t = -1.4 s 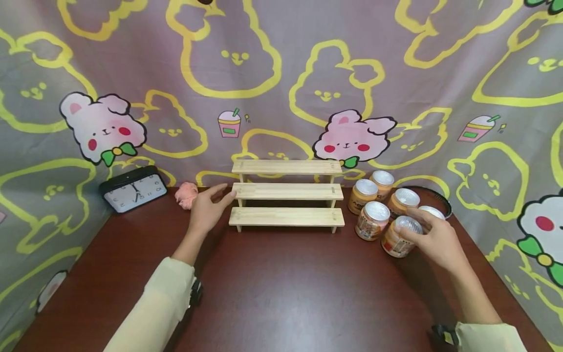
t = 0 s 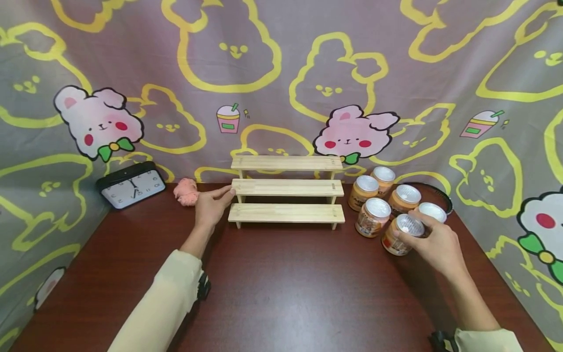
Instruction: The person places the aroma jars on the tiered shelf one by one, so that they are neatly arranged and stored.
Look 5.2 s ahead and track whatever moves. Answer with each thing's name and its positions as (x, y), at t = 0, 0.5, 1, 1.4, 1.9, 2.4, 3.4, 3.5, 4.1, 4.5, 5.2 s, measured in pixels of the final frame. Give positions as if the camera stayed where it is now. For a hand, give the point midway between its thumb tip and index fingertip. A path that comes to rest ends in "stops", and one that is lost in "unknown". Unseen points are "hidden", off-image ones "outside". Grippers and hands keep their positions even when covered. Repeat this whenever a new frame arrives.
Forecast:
orange aroma jar with patterned label: (402, 235) (402, 235) (403, 233) (399, 230) (379, 223) (362, 212) (332, 188) (329, 186) (311, 173) (303, 164) (283, 156)
right hand: (402, 225) (403, 224) (406, 221) (399, 216) (380, 210) (363, 200) (334, 175) (330, 172) (310, 158) (301, 150) (279, 142)

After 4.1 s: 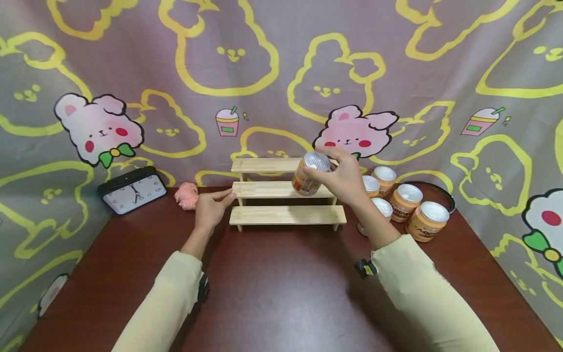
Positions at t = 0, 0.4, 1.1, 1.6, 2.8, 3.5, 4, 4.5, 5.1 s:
orange aroma jar with patterned label: (311, 174) (303, 165) (283, 158) (271, 151) (258, 149) stops
right hand: (309, 160) (300, 151) (278, 144) (265, 135) (250, 133) (248, 132) (256, 133) (268, 136) (293, 146)

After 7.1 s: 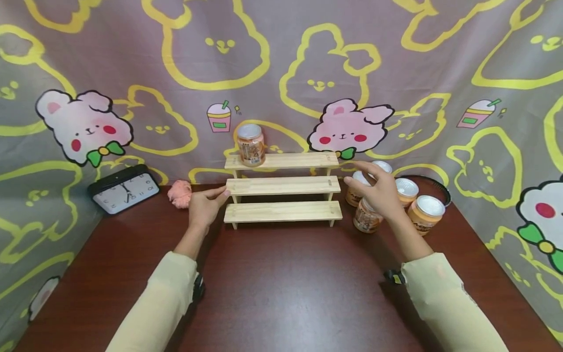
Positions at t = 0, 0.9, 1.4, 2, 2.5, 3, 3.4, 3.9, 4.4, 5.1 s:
orange aroma jar with patterned label: (368, 216) (369, 214) (369, 213) (369, 213) (369, 213) (369, 214) (370, 209) (371, 205) (366, 197) (358, 185)
right hand: (349, 172) (371, 190) (371, 195) (369, 199) (369, 203) (369, 203) (372, 196) (373, 191) (368, 182) (359, 168)

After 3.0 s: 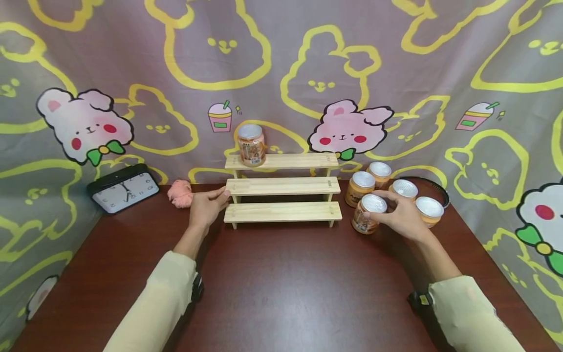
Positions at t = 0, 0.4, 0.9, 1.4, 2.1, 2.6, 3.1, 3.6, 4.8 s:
orange aroma jar with patterned label: (369, 214) (370, 208) (371, 205) (366, 197) (358, 185) (349, 177) (341, 168) (335, 162) (320, 145)
right hand: (368, 203) (371, 196) (372, 192) (368, 182) (360, 169) (351, 162) (343, 153) (337, 147) (319, 128)

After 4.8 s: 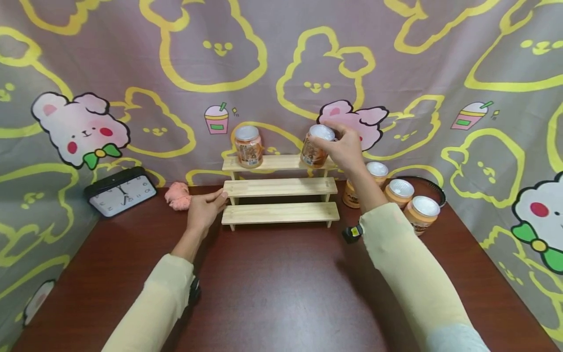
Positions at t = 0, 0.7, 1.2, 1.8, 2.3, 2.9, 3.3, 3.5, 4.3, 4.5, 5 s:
right hand: (315, 129) (311, 127) (310, 128) (307, 127) (309, 128) (313, 129) (322, 131) (326, 134) (342, 151) (345, 154) (353, 162)

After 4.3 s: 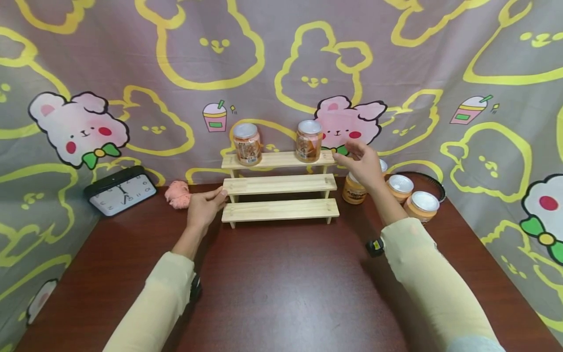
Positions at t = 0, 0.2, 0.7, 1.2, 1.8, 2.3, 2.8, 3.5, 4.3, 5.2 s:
orange aroma jar with dark lettering: (355, 190) (355, 190) (355, 190) (355, 190) (354, 186) (354, 186) (354, 185) (354, 180) (352, 170) (332, 168)
right hand: (341, 147) (343, 150) (352, 158) (356, 163) (354, 170) (353, 172) (352, 172) (353, 167) (352, 155) (329, 155)

